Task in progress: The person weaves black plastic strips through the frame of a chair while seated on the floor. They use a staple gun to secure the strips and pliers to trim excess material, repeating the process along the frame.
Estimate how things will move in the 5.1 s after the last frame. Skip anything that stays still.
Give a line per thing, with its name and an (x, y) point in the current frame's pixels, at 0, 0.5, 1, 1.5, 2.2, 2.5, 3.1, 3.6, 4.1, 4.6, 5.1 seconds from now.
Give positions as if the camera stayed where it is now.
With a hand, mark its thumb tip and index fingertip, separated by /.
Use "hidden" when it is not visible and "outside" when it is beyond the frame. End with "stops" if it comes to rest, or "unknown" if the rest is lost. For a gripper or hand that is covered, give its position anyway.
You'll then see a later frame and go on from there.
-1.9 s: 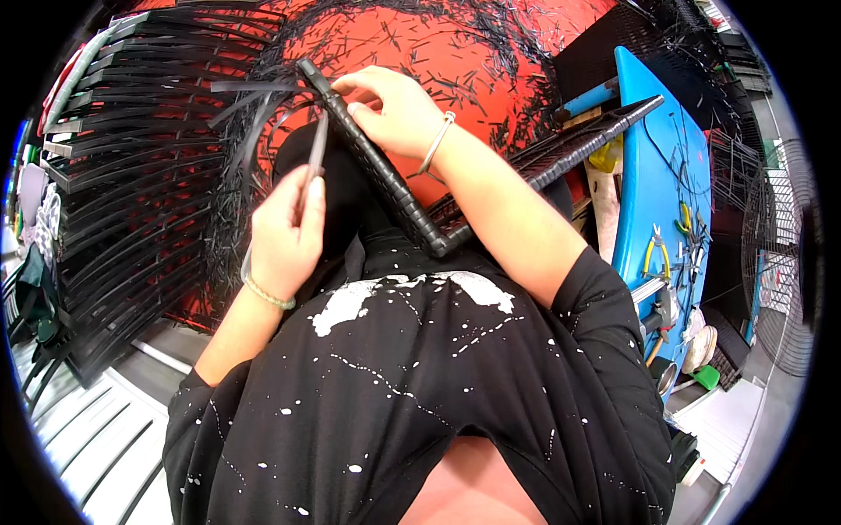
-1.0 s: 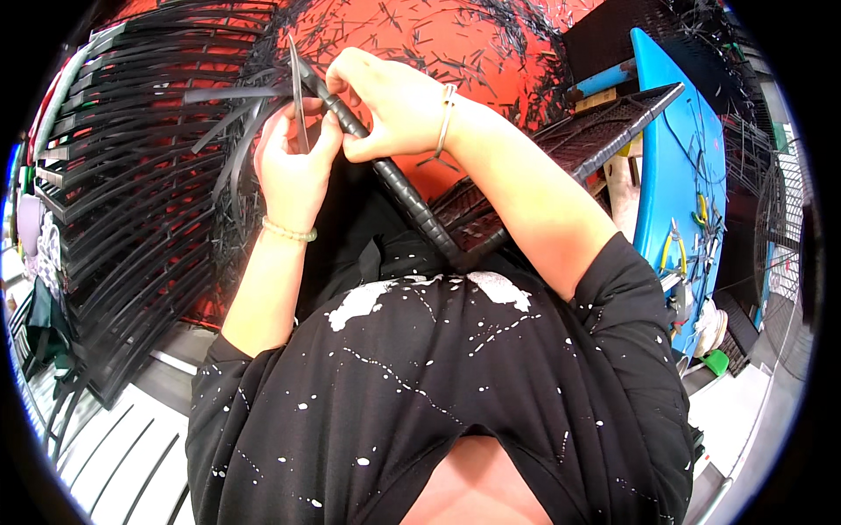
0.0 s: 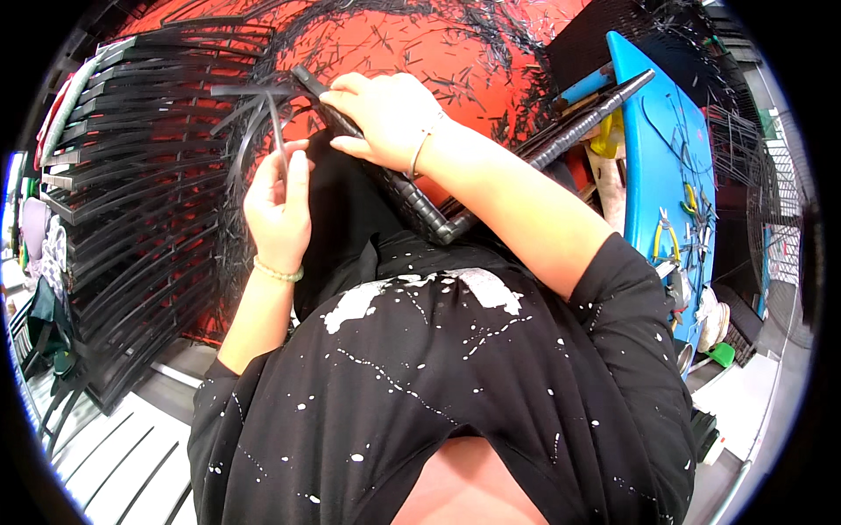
black woven chair frame: (444, 220) (456, 232) (442, 225) (437, 224) (504, 196) (479, 185) (464, 183) (464, 165) (463, 167) (462, 173) (487, 156)
flat metal weaving tool: (277, 134) (498, 160) (664, 173) (665, 188) stops
left hand: (299, 160)/(300, 143) (450, 191)/(466, 143) (260, 74)/(279, 59) (281, 52)/(319, 62) (307, 159)/(342, 164) (338, 243)/(360, 224) (359, 215)/(373, 228) (361, 219)/(372, 231) (360, 218)/(370, 230) (358, 211)/(371, 227) (370, 271)/(383, 245)
right hand: (341, 142)/(333, 92) (549, 105)/(518, 106) (660, 178)/(663, 173) (449, 255)/(459, 163) (549, 249)/(553, 225) (569, 196)/(564, 180) (477, 245)/(469, 194) (413, 249)/(424, 230) (404, 270)/(440, 242) (430, 227)/(423, 217) (429, 238)/(427, 221)

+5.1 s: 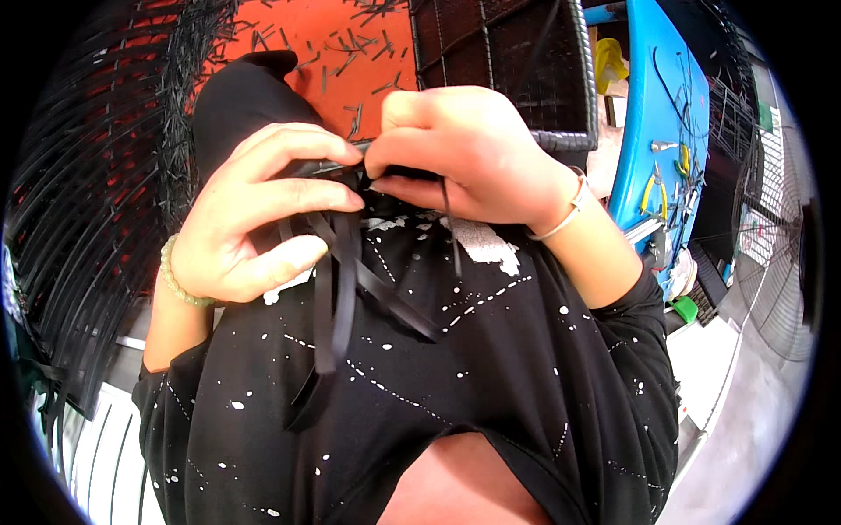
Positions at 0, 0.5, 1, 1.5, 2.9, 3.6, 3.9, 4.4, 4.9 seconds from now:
black woven chair frame: (486, 81) (498, 101) (462, 73) (451, 69) (472, 70) (474, 69) (467, 57) (455, 114) (448, 108)
left hand: (314, 253)/(332, 203) (295, 209)/(305, 199) (324, 211)/(330, 189) (333, 228)/(346, 185) (335, 217)/(323, 187) (328, 197)/(325, 179) (333, 142)/(341, 142) (341, 245)/(347, 234) (348, 243)/(351, 230)
right hand: (397, 189)/(396, 168) (374, 177)/(380, 161) (369, 211)/(389, 188) (380, 234)/(418, 192) (370, 241)/(398, 190) (367, 229)/(396, 200) (354, 172)/(404, 146) (373, 61)/outside (422, 64)/(396, 35)

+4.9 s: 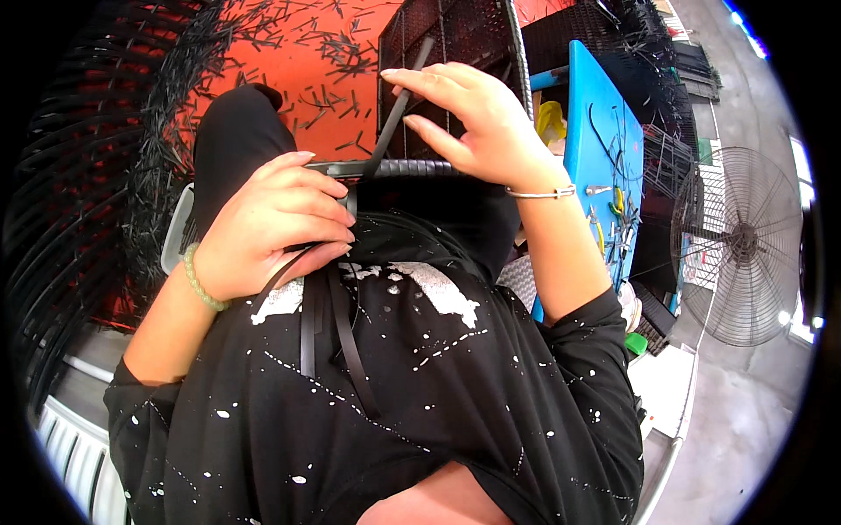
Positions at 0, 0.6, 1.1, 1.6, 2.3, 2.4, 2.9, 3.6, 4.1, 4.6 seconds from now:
black woven chair frame: (427, 144) (413, 101) (423, 102) (436, 127) (450, 145) (448, 148) (447, 148) (426, 137) (420, 131) (425, 138)
left hand: (335, 252)/(341, 239) (340, 251)/(340, 236) (336, 250)/(342, 239) (333, 251)/(343, 239) (319, 249)/(326, 243) (317, 251)/(324, 245) (315, 255)/(325, 241) stops
right hand: (409, 111)/(397, 85) (391, 119)/(382, 112) (369, 139)/(365, 129) (375, 127)/(369, 116) (371, 157)/(354, 136) (375, 155)/(355, 130) (361, 193)/(354, 184) (356, 210)/(337, 185) (364, 206)/(359, 197) (353, 208)/(374, 195)

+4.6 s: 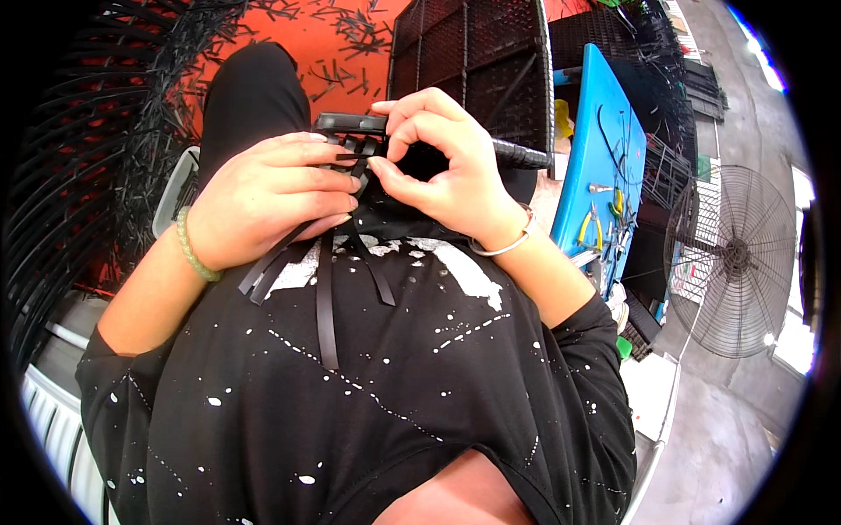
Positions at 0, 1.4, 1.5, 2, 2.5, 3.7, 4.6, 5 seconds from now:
left hand: (327, 217)/(343, 201) (306, 96)/(317, 105) (323, 105)/(325, 125) (341, 124)/(337, 135) (376, 128)/(363, 133) (381, 131)/(361, 147) (382, 136)/(367, 148) (348, 96)/(366, 88)
right hand: (378, 167)/(402, 155) (353, 144)/(396, 106) (353, 144)/(395, 109) (375, 144)/(392, 119) (396, 153)/(404, 127) (387, 141)/(403, 123) (381, 121)/(400, 126) (415, 192)/(413, 177)

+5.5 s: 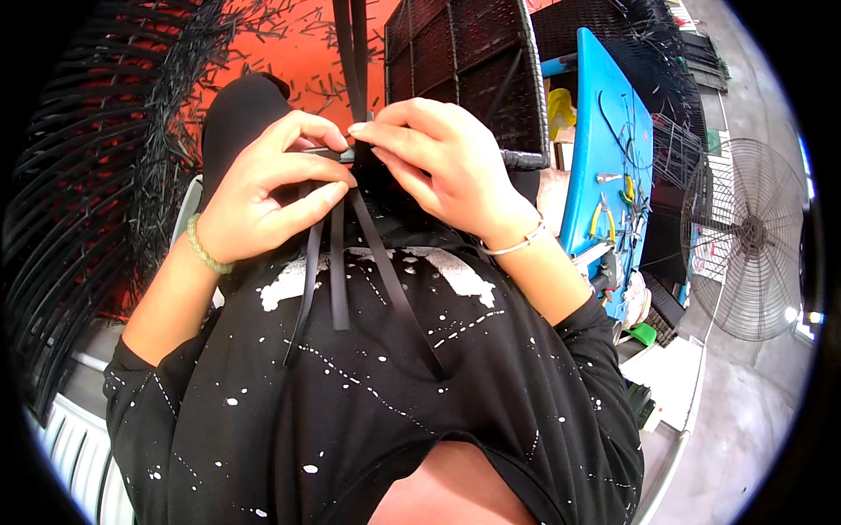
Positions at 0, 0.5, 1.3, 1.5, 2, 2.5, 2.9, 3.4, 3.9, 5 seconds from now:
black woven chair frame: (449, 102) (459, 99) (459, 109) (435, 116) (434, 114) (435, 117) (439, 105) (450, 100) stops
left hand: (327, 194)/(343, 177) (348, 177)/(345, 160) (319, 211)/(340, 190) (321, 210)/(345, 190) (318, 212)/(345, 190) (323, 211)/(342, 190) (321, 198)/(336, 193) (337, 184)/(340, 153) (330, 190)/(345, 176) (301, 154)/(327, 131)
right hand: (385, 154)/(366, 131) (394, 157)/(363, 135) (409, 85)/(399, 40) (416, 78)/(404, 48) (396, 95)/(387, 90) (396, 96)/(386, 94) (374, 135)/(366, 130) (381, 132)/(381, 126) (384, 130)/(355, 123) (350, 168)/(355, 145)

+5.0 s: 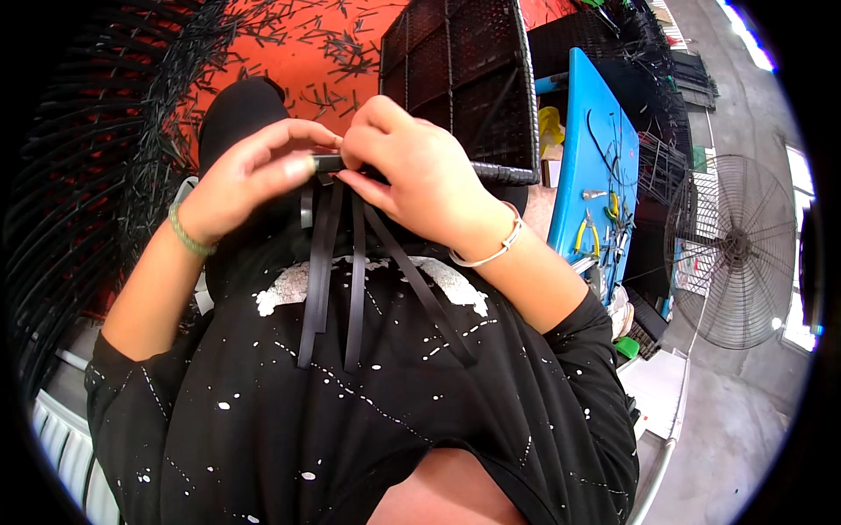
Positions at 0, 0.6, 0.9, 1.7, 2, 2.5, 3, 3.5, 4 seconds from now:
black woven chair frame: (449, 115) (442, 118) (440, 118) (449, 124) (455, 124) (452, 129) (450, 124) (472, 133) (480, 145)
left hand: (307, 160)/(331, 140) (324, 140)/(334, 165) (349, 146)/(352, 166) (373, 148)/(360, 160) (370, 151)/(355, 174) (367, 162)/(340, 171) (364, 162)/(347, 175) (346, 113)/(344, 115) (332, 193)/(370, 165)
right hand: (352, 177)/(359, 155) (354, 182)/(371, 147) (358, 189)/(370, 149) (373, 181)/(372, 149) (364, 173)/(379, 157) (361, 156)/(380, 163) (364, 150)/(384, 162) (376, 193)/(390, 164) (364, 183)/(382, 158)

